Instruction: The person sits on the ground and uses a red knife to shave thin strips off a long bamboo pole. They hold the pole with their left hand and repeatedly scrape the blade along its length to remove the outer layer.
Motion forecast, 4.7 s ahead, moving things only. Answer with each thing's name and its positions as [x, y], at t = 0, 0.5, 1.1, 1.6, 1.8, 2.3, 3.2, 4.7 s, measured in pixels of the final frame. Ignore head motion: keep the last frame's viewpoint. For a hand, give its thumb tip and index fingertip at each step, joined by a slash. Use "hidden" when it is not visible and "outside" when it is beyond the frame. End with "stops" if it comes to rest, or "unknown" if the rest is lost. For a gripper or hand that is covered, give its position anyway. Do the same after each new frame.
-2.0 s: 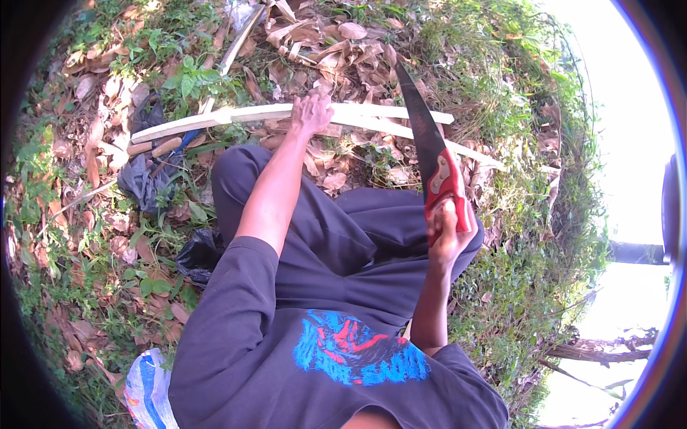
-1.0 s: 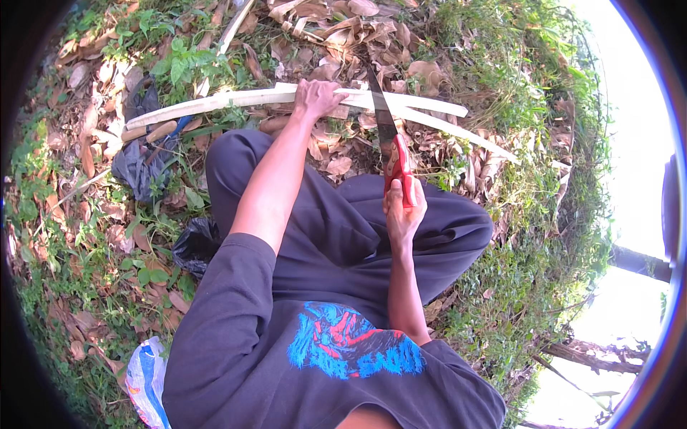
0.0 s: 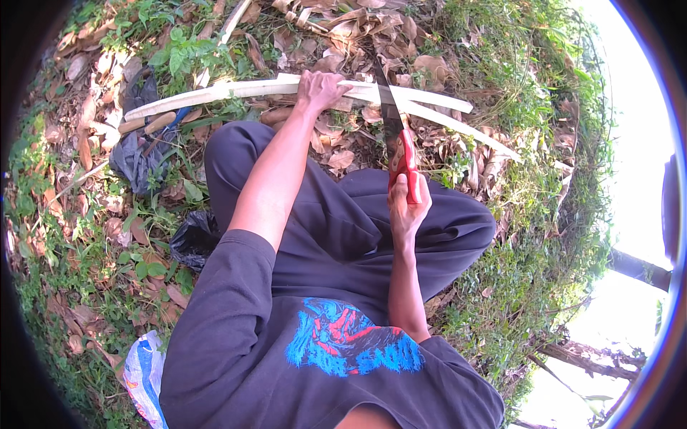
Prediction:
hand saw with red handle: [396, 131] [396, 126] [399, 114] [400, 114] [401, 103] [411, 128] [413, 130] [417, 148]
right hand: [402, 174]/[398, 179] [401, 170]/[398, 172] [405, 149]/[403, 151] [409, 141]/[405, 153] [411, 118]/[408, 129] [424, 151]/[419, 163] [428, 153]/[424, 165] [428, 180]/[425, 193]

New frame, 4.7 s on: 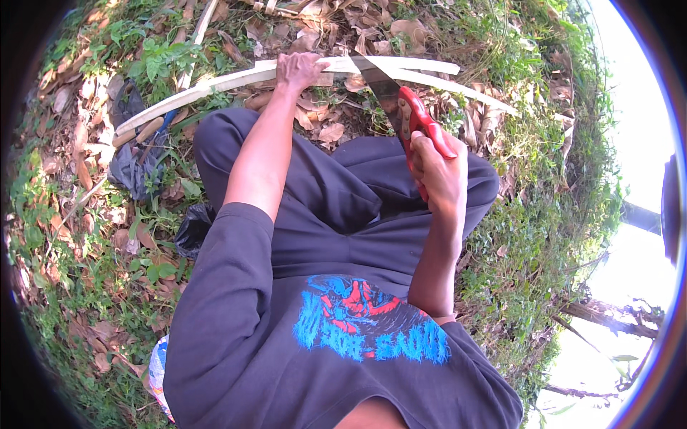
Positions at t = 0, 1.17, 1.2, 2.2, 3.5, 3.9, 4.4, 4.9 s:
hand saw with red handle: [397, 103] [400, 96] [399, 93] [398, 90] [397, 82] stops
right hand: [415, 134]/[413, 147] [419, 122]/[417, 137] [419, 121]/[418, 135] [412, 112]/[411, 127] [411, 98]/[410, 111] [409, 97]/[410, 108] [405, 101]/[402, 110] [404, 112]/[403, 123]

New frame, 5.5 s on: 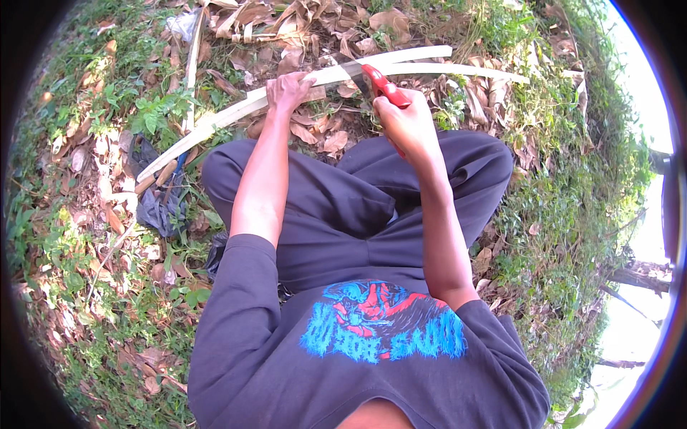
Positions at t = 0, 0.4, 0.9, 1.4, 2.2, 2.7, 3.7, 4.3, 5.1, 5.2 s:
hand saw with red handle: [367, 75] [383, 98] [387, 101] [380, 96] [376, 68] [375, 71] [375, 82] [367, 95] [374, 79] [360, 70]
left hand: [314, 80]/[306, 75] [312, 81]/[304, 75] [311, 81]/[303, 75] [310, 80]/[302, 75] [311, 80]/[303, 73] [311, 79]/[304, 73] [306, 78]/[298, 73] [302, 77]/[295, 72] stops
right hand: [380, 106]/[385, 117] [397, 125]/[400, 138] [402, 135]/[404, 147] [394, 136]/[399, 150] [382, 95]/[375, 105] [387, 95]/[382, 102] [384, 120]/[388, 132] [369, 135]/[371, 144] [373, 118]/[375, 128] [362, 105]/[363, 114]

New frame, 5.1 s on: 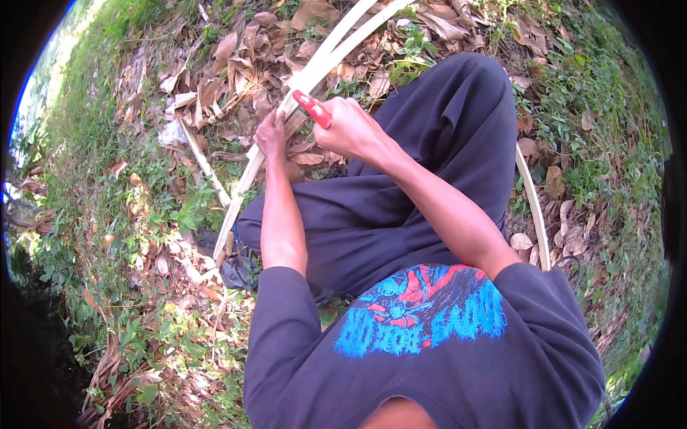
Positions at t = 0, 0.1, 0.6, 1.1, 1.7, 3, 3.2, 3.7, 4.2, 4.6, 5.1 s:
hand saw with red handle: [297, 97] [283, 98] [290, 91] [290, 94] [308, 107] [331, 103] stops
right hand: [321, 128]/[332, 134] [307, 123]/[317, 128] [319, 120]/[327, 122] [319, 121]/[325, 124] [339, 138]/[341, 139] [363, 133]/[373, 134] [364, 136]/[371, 136] stops

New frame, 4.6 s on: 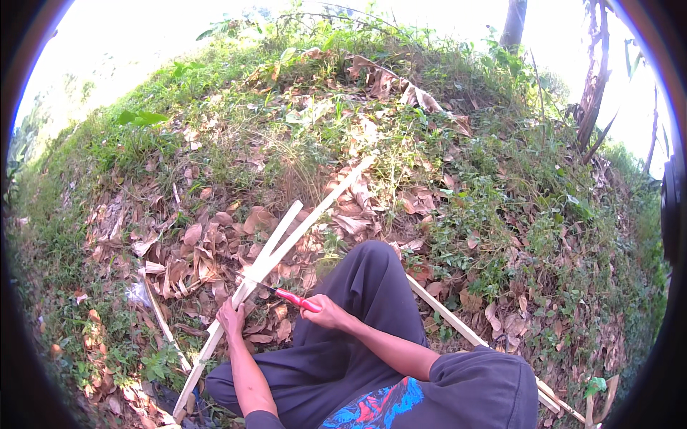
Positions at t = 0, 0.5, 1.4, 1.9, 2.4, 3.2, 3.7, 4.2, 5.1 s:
hand saw with red handle: [278, 292] [278, 293] [280, 292] [282, 292] [267, 284] [257, 287] [263, 289] [269, 298] [256, 288]
left hand: [242, 305]/[230, 298] [241, 304]/[230, 298] [241, 303]/[229, 300] [242, 298]/[230, 301] [243, 296]/[235, 294] [245, 294]/[237, 291] stops
right hand: [306, 313]/[306, 315] [306, 314]/[306, 316] [308, 315]/[308, 317] [311, 314]/[311, 318] [297, 299]/[298, 305] [283, 302]/[281, 307] [290, 303]/[290, 308] [299, 316]/[299, 321] [285, 302]/[285, 309]

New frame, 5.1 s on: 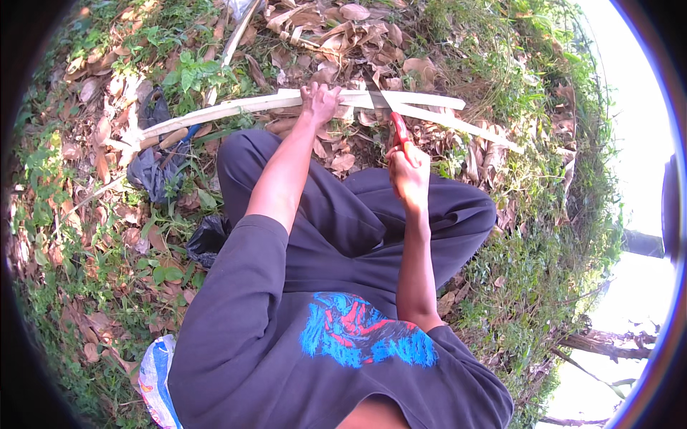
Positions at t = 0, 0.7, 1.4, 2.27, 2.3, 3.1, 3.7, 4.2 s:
hand saw with red handle: [391, 117] [395, 128] [389, 127] [384, 111] [383, 113] [386, 135] [395, 104] [394, 128]
left hand: [342, 99]/[339, 90] [334, 99]/[332, 90] [324, 100]/[323, 90] [320, 95]/[318, 86] [320, 94]/[318, 85] [333, 98]/[322, 89] [330, 100]/[320, 90] [322, 98]/[321, 88]
right hand: [397, 157]/[391, 162] [397, 164]/[390, 170] [385, 168]/[384, 175] [372, 144]/[371, 146] [373, 147]/[371, 149] [382, 174]/[378, 177] [391, 135]/[392, 145] [386, 163]/[390, 173]

